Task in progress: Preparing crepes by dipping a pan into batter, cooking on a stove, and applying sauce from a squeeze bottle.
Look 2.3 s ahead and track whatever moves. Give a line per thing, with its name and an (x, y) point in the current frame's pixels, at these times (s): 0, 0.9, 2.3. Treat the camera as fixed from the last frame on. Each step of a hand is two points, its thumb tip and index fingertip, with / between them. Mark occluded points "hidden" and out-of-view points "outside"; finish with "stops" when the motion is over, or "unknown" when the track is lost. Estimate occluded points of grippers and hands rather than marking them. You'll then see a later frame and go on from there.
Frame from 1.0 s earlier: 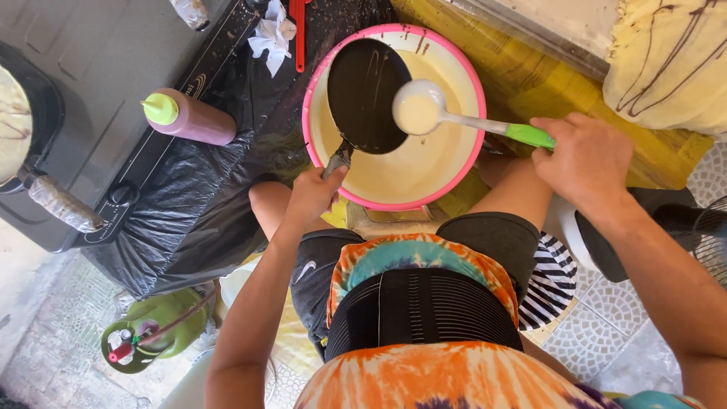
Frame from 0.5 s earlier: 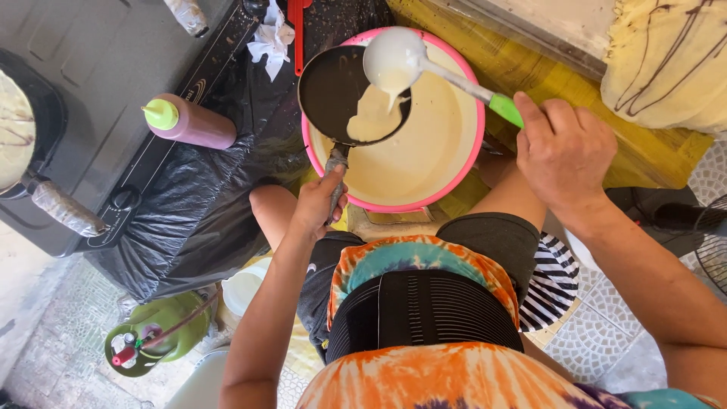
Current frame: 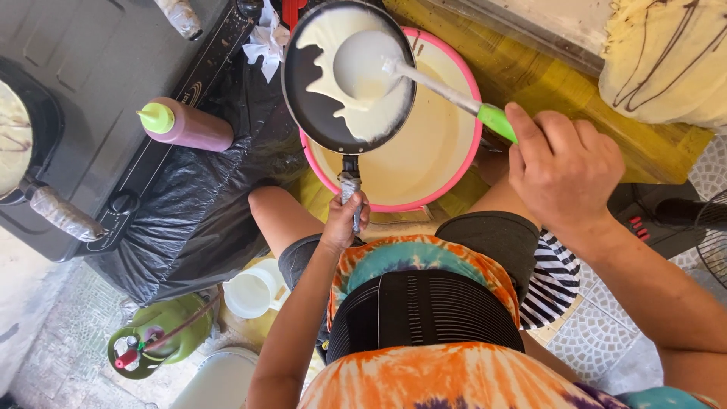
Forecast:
small black frying pan: (349, 77) (433, 104) (418, 90)
white ladle with green handle: (437, 87) (480, 75) (515, 60)
left hand: (358, 193)/(363, 202) (393, 197)/(376, 216) (374, 194)/(359, 213)
right hand: (528, 112)/(508, 107) (539, 127)/(542, 98) (576, 136)/(587, 96)

